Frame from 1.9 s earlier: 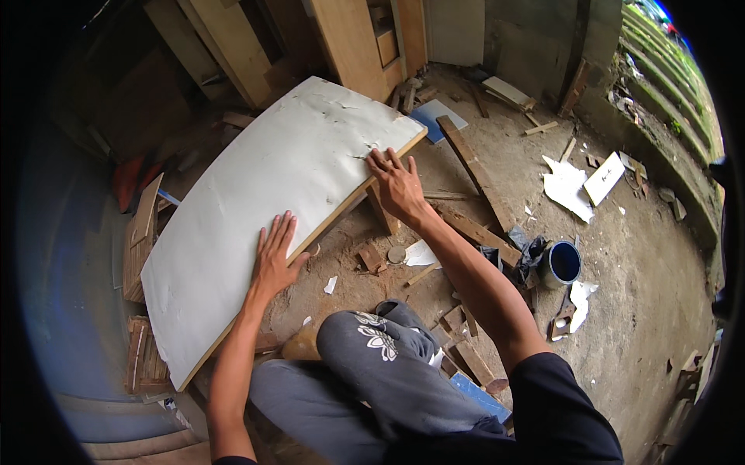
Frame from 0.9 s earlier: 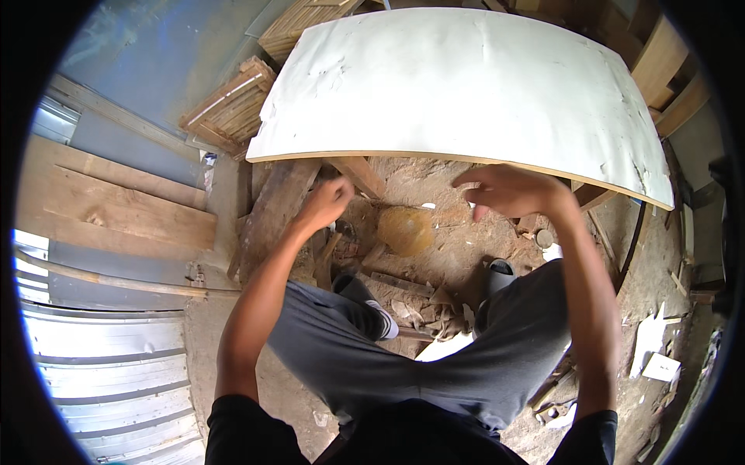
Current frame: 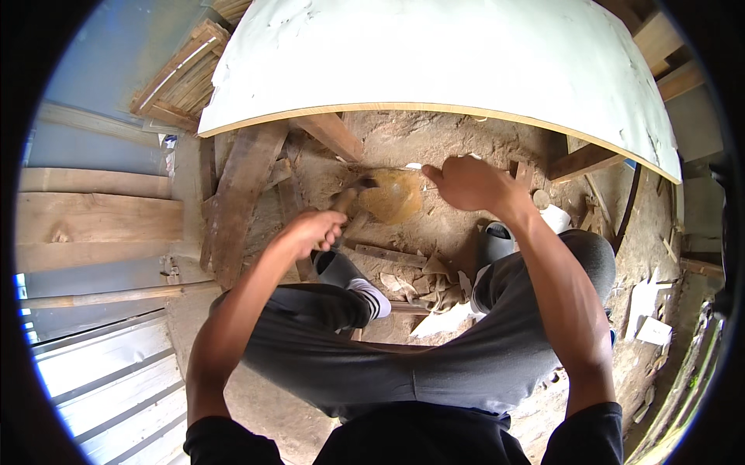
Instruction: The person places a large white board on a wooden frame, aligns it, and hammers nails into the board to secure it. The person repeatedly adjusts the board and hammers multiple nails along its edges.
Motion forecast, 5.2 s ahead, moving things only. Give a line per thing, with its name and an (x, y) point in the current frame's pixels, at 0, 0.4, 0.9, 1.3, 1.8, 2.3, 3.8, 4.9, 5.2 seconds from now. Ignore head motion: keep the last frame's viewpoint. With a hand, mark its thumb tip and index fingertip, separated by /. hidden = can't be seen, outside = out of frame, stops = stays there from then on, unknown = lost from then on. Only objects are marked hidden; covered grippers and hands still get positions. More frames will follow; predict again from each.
claw hammer with wooden handle: (343, 202) (529, 185) (520, 177) (451, 168) (440, 175) (464, 175) (444, 182) (506, 155) (498, 170)
left hand: (343, 213)/(339, 222) (506, 197)/(486, 222) (365, 198)/(356, 181) (383, 195)/(379, 175) (362, 226)/(355, 214) (329, 149)/(323, 160) (336, 195)/(337, 192) (256, 127)/(261, 130) (261, 135)/(269, 144)
right hand: (422, 169)/(444, 190) (520, 143)/(512, 149) (502, 154)/(504, 161) (437, 149)/(440, 156) (428, 160)/(429, 169) (448, 157)/(448, 172) (425, 177)/(429, 188) (506, 130)/(494, 126) (492, 148)/(484, 140)

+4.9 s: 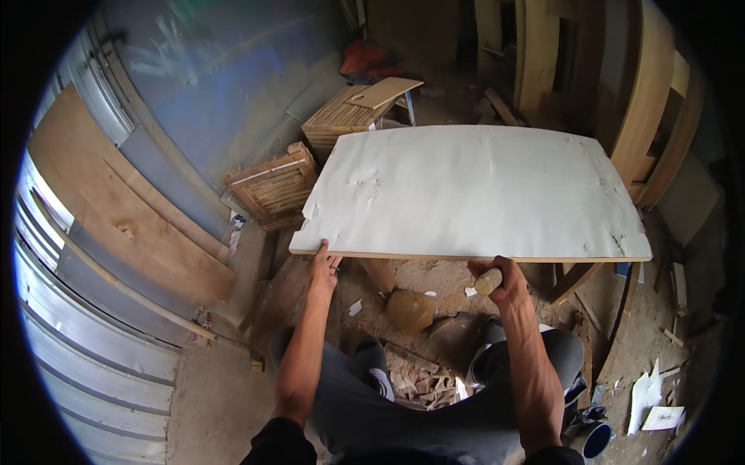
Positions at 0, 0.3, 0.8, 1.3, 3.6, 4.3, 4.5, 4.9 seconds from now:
claw hammer with wooden handle: (489, 279) (484, 291) (457, 313) (447, 310) (539, 373) (532, 356) stops
black plastic bag: hidden hidden hidden hidden (569, 381) (565, 386) (551, 393) (564, 362)
long metal nail: hidden hidden (331, 206) (355, 199) hidden hidden hidden hidden
left hand: (325, 239)/(326, 242) (328, 246)/(330, 254) (331, 202)/(336, 197) (357, 203)/(359, 197) (453, 310)/(456, 311) (481, 332)/(482, 328) (480, 337)/(481, 334) (491, 341)/(494, 337)
right hand: (489, 262)/(482, 259) (479, 275)/(476, 270) (442, 311)/(442, 314) (434, 312)/(435, 314) (535, 372)/(537, 374) (550, 382)/(571, 375) (555, 394)/(570, 396) (581, 358)/(582, 361)

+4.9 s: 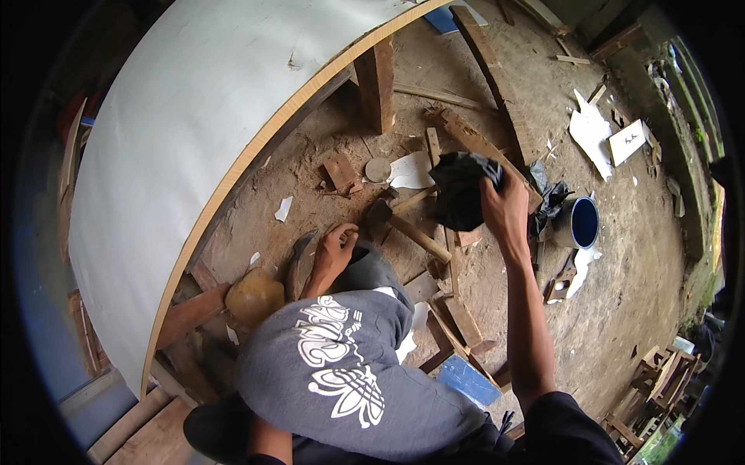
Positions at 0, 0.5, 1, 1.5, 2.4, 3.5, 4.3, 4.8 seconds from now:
black plastic bag: (464, 189) (342, 193) (367, 168) (480, 171) stops
black plastic bag: (549, 202) (549, 202) (549, 202) (542, 197) (596, 202) (444, 229) (431, 214) (424, 213)
left hand: (356, 237)/(355, 228) (340, 209)/(331, 191) (372, 202)/(366, 202) (346, 212)/(347, 203) (337, 223)/(340, 216) (430, 255)/(437, 234) (405, 220)/(407, 199) (394, 212)/(396, 207)
right hand: (485, 176)/(490, 173) (355, 184)/(364, 188) (374, 229)/(386, 184) (530, 221)/(542, 215) (639, 215)/(638, 203) (479, 251)/(477, 245) (454, 236)/(445, 232) (431, 229)/(425, 219)

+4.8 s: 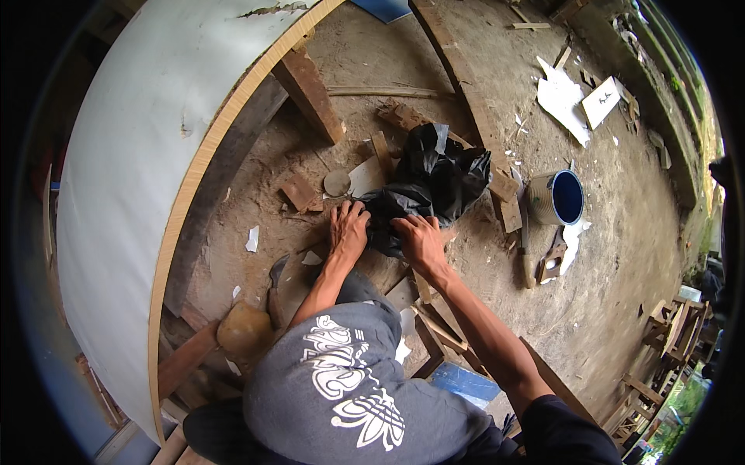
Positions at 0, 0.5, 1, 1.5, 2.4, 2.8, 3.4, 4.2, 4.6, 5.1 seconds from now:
claw hammer with wooden handle: hidden hidden hidden hidden (305, 271) (320, 246) (343, 208) (147, 460) (134, 420) (131, 393)
small metal nail: hidden hidden (365, 223) (236, 351) (140, 439) (133, 423) (118, 445) hidden hidden (125, 427)
left hand: (364, 221)/(365, 216) (354, 223)/(352, 220) (360, 224)/(358, 222) (265, 332)/(265, 321) (161, 397)/(161, 390) (163, 382)/(164, 373) (123, 394)/(122, 386) (149, 412)/(154, 409) (150, 416)/(154, 413) (121, 386)/(121, 379)
right hand: (403, 233)/(395, 224) (398, 228)/(396, 224) (397, 220)/(403, 209) (264, 324)/(270, 311) (330, 300)/(333, 291) (389, 212)/(395, 202) (347, 210)/(354, 195) (161, 436)/(169, 427) (137, 387)/(151, 377) (128, 363)/(149, 358)

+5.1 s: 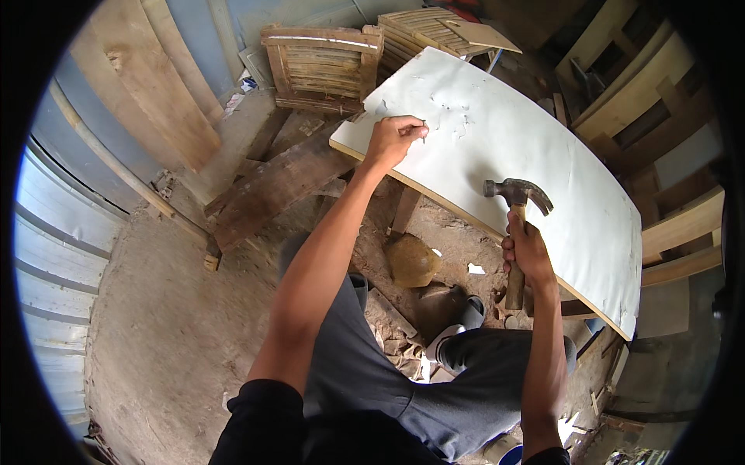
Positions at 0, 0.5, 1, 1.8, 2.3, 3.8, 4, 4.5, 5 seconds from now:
claw hammer with wooden handle: (517, 221) (517, 220) (518, 218) (467, 136) (467, 139) (462, 149) (501, 121) (477, 144) (454, 162)
small metal nail: (424, 130) (425, 135) (425, 135) (424, 139) (424, 141) (423, 151) stops
left hand: (426, 131)/(425, 131) (429, 137)/(427, 135) (428, 138)/(427, 135) (427, 142)/(428, 138) (424, 144)/(425, 140) (355, 117)/(342, 132) stops
right hand: (511, 211)/(508, 233) (507, 210)/(508, 233) (505, 213)/(507, 230) (451, 137)/(464, 150) (455, 140)/(468, 152) (448, 142)/(463, 157) (487, 123)/(492, 143) (461, 152)/(471, 163) (444, 159)/(459, 169)

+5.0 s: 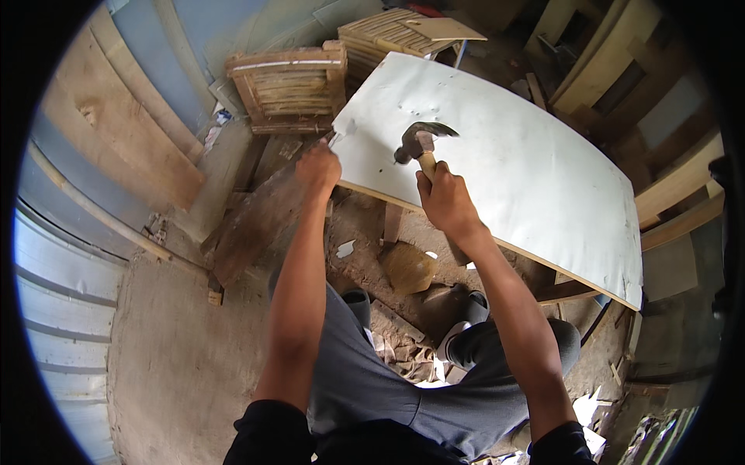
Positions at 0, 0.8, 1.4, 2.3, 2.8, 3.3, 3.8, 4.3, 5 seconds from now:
claw hammer with wooden handle: (428, 169) (436, 150) (414, 143) (477, 167) (590, 218) (583, 223) (583, 224) (620, 265) (495, 320)
white laminate scrap: hidden hidden hidden (339, 132) (330, 130) (332, 94) (307, 191) stops
left hand: (325, 139)/(321, 155) (324, 142)/(322, 158) (323, 140)/(323, 161) (323, 143)/(321, 161) (338, 132)/(323, 131) (315, 96)/(317, 92) (309, 115)/(292, 96) (531, 228)/(532, 198) (531, 249)/(571, 241)
right hand: (418, 168)/(435, 174) (421, 157)/(441, 168) (410, 152)/(431, 158) (466, 174)/(478, 189) (588, 205)/(579, 225) (582, 210)/(572, 231) (581, 211)/(573, 232) (623, 252)/(608, 271) (487, 318)/(483, 326)

